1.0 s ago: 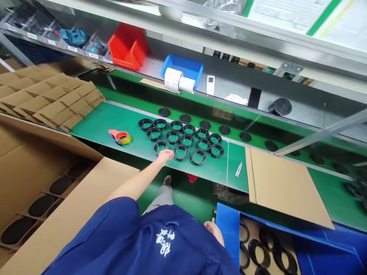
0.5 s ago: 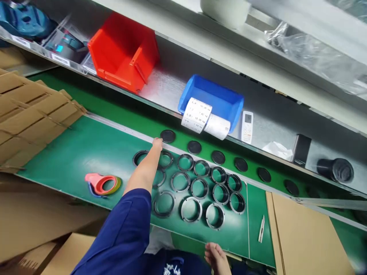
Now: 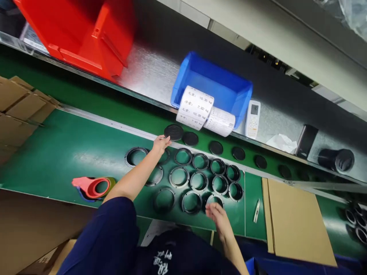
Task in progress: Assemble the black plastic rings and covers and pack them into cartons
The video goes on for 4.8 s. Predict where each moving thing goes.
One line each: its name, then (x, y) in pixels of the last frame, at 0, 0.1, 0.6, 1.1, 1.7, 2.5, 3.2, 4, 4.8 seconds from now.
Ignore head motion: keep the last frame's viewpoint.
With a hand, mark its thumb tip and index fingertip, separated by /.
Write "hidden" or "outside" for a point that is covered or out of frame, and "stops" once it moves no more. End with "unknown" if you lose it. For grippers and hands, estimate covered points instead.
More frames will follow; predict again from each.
black round louvered vent cover: (174, 133) (183, 145) (221, 204) (244, 227) (256, 237) (237, 188) (242, 199) stops
black round louvered vent cover: (190, 138) (190, 138) (190, 138) (190, 138) (190, 138) (190, 138) (190, 138) (182, 154) (248, 219)
left hand: (167, 133)/(167, 134) (179, 148)/(174, 148) (215, 202)/(215, 190) (239, 224)/(249, 220) (248, 229)/(261, 225) (209, 206)/(209, 202) (185, 200)/(189, 198) (164, 172)/(169, 167) (236, 203)/(247, 202)
right hand: (210, 205)/(208, 207) (212, 193)/(209, 195) (244, 210)/(237, 189) (262, 240)/(246, 218) (287, 239)/(257, 220) (229, 193)/(241, 181) (230, 174)/(235, 169) (185, 160)/(192, 165) (263, 221)/(243, 207)

